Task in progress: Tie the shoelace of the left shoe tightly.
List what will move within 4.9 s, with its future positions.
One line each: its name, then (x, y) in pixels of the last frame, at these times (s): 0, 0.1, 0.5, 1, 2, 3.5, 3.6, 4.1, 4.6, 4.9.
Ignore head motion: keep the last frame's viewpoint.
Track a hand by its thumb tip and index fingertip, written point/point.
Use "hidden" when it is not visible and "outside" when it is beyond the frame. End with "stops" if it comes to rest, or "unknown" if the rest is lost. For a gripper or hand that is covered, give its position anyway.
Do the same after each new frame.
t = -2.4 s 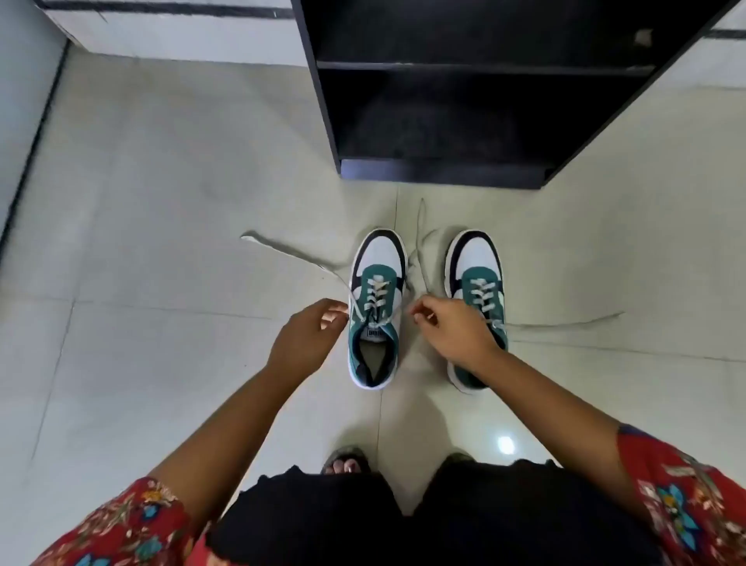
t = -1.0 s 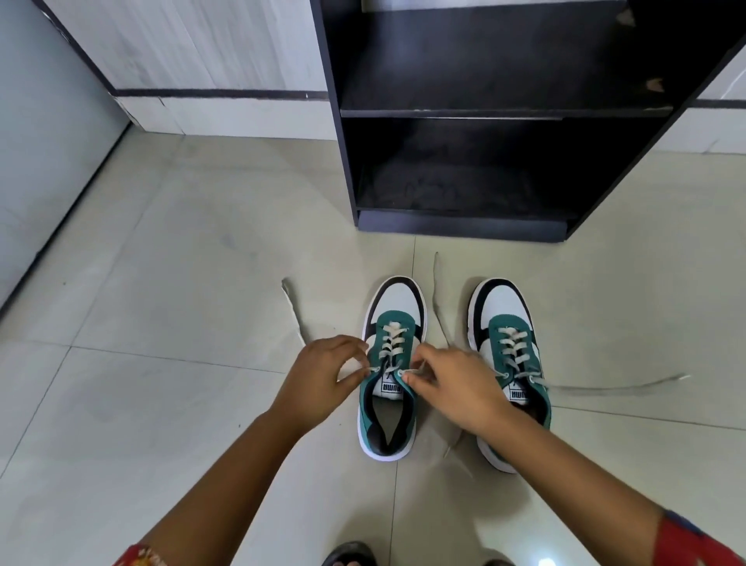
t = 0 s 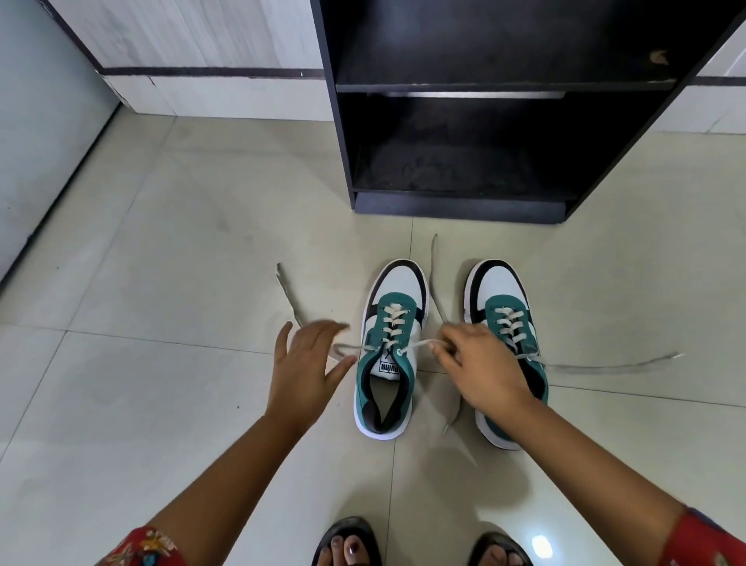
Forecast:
left hand: (349, 348)/(346, 335) (329, 337)/(335, 336) (370, 335)/(382, 341) (359, 341)/(374, 342) (384, 320)/(378, 351) (370, 350)/(380, 339) (379, 349)/(384, 343) (371, 354)/(366, 360) (366, 348)/(361, 354) (364, 351)/(360, 358)
right hand: (428, 345)/(437, 353) (428, 339)/(432, 322) (403, 345)/(399, 344) (420, 342)/(416, 343) (387, 355)/(388, 312) (422, 367)/(420, 346) (401, 362)/(404, 346) (423, 356)/(425, 364) (419, 359)/(419, 371) (420, 361)/(419, 373)

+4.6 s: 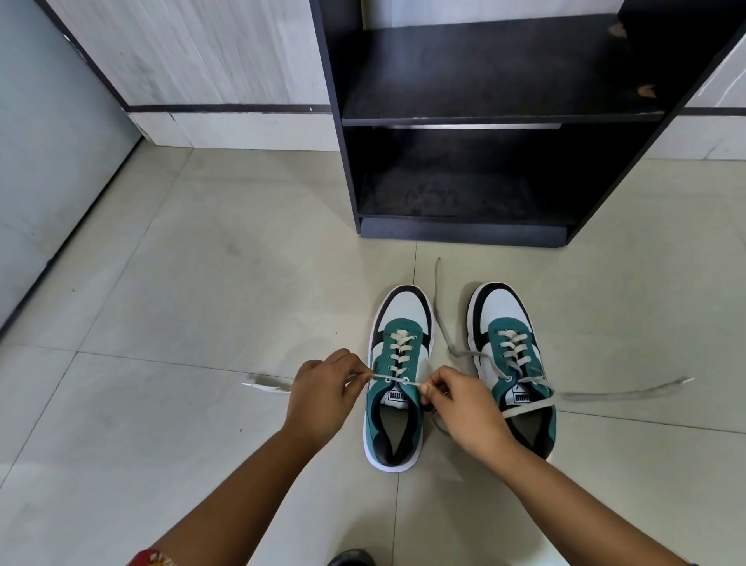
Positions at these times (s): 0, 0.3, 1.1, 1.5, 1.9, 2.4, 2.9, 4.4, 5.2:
left hand: (370, 370)/(365, 376) (368, 373)/(363, 380) (354, 340)/(362, 360) (385, 349)/(408, 350) (396, 345)/(404, 355) (394, 342)/(390, 354) (389, 366)/(397, 357) (348, 351)/(344, 362) (360, 344)/(348, 371)
right hand: (422, 382)/(423, 394) (423, 384)/(422, 396) (441, 352)/(436, 365) (414, 355)/(401, 341) (404, 359)/(406, 348) (406, 346)/(405, 353) (404, 343)/(393, 355) (441, 359)/(452, 376) (430, 365)/(432, 380)

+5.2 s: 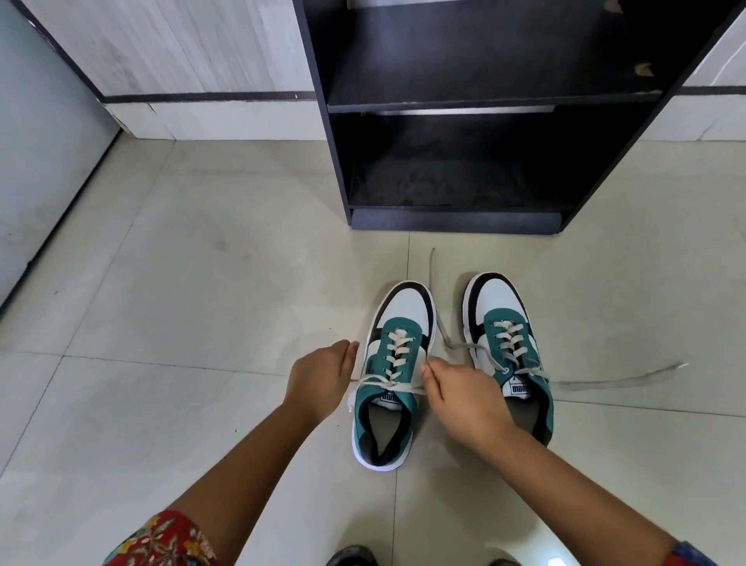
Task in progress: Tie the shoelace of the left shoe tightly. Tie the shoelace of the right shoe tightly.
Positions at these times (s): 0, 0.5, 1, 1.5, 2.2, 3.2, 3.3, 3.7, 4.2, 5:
teal, white and black sneaker: (393, 375) (390, 373) (383, 357) stops
teal, white and black sneaker: (508, 363) (508, 363) (508, 363) (514, 371) (514, 370) (516, 370) stops
left hand: (354, 340)/(342, 368) (361, 338)/(364, 345) (369, 317)/(360, 290) (495, 372)/(513, 344) (480, 357)/(471, 361) (493, 354)/(497, 359) (502, 352)/(506, 362) (484, 339)/(497, 347) (526, 342)/(538, 349) (510, 331)/(511, 357)
right hand: (425, 360)/(428, 374) (402, 372)/(412, 341) (459, 359)/(449, 342) (529, 393)/(537, 359) (556, 379)/(591, 409) (552, 372)/(542, 374) (544, 365)/(545, 370) (552, 368)/(545, 365) (532, 339)/(520, 360) (515, 367)/(524, 327)

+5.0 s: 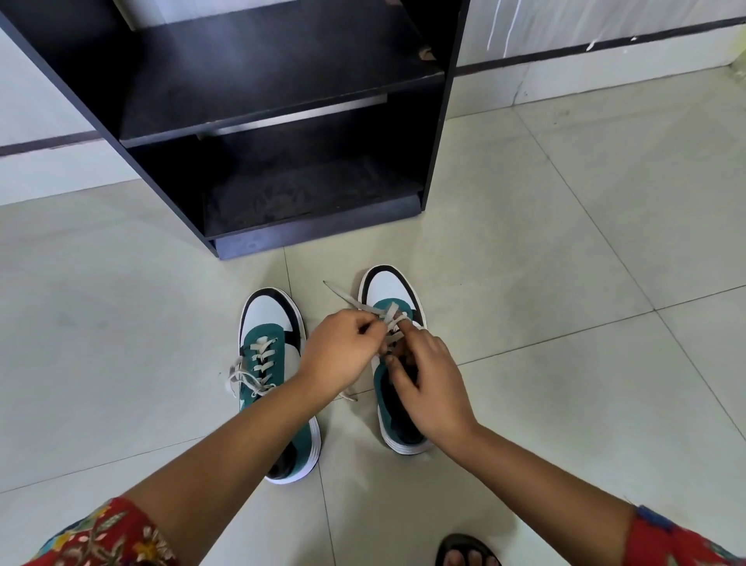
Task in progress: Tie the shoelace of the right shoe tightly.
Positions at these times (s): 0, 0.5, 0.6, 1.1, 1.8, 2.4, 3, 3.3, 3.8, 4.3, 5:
left hand: (378, 322)/(385, 347) (371, 298)/(361, 332) (356, 291)/(339, 320) (319, 356)/(332, 337) (359, 364)/(361, 364) (369, 360)/(360, 366) (356, 332)/(379, 344) (360, 336)/(362, 350) (375, 328)/(397, 324) (389, 330)/(395, 334) (381, 341)/(388, 339)
right hand: (392, 355)/(392, 314) (392, 345)/(394, 354) (406, 338)/(410, 352) (468, 372)/(476, 370) (429, 363)/(437, 369) (424, 359)/(427, 368) (426, 341)/(416, 354) (437, 327)/(440, 352) (412, 332)/(389, 327) (403, 346)/(397, 333) (403, 333)/(397, 337)

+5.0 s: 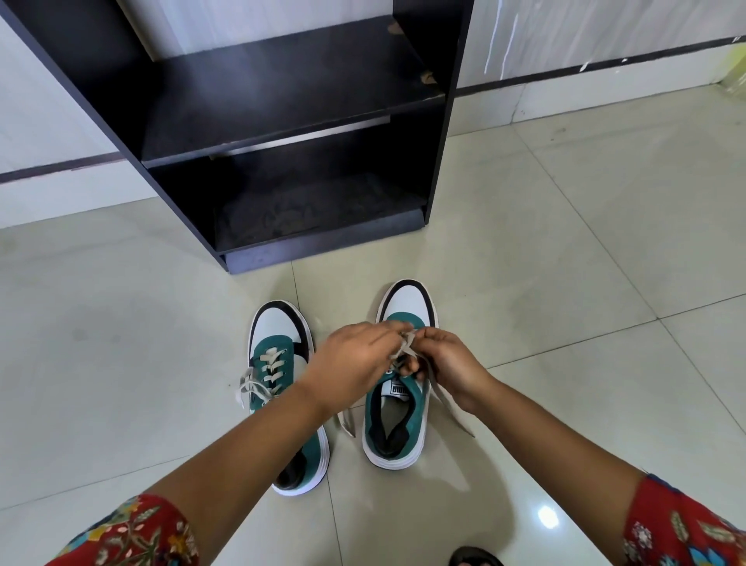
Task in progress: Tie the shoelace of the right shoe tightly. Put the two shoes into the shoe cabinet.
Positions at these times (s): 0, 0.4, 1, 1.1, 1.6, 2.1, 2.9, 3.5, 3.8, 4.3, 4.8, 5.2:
teal, white and black sneaker: (281, 393) (281, 393) (281, 393) (281, 393) (281, 393) (281, 393) (281, 393) (281, 393) (282, 394) (272, 352) outside outside
teal, white and black sneaker: (400, 375) (399, 373) (398, 373) (398, 373) (399, 374) (398, 372) (398, 373) (397, 378) (393, 373) (373, 298) hidden outside
left hand: (389, 350)/(395, 347) (397, 347)/(389, 342) (393, 339)/(384, 349) (385, 331)/(389, 351) (358, 325)/(354, 342) (379, 361)/(361, 372) (365, 360)/(358, 374) (318, 433)/(296, 406) (314, 480)/(300, 466) (295, 435)/(262, 440) unknown
right hand: (410, 342)/(403, 347) (415, 330)/(406, 344) (411, 354)/(415, 363) (434, 343)/(426, 353) (418, 361)/(443, 381) (428, 355)/(446, 371) (469, 332)/(453, 348) (391, 468)/(402, 409) (383, 460)/(402, 420) (390, 406)/(406, 381) unknown

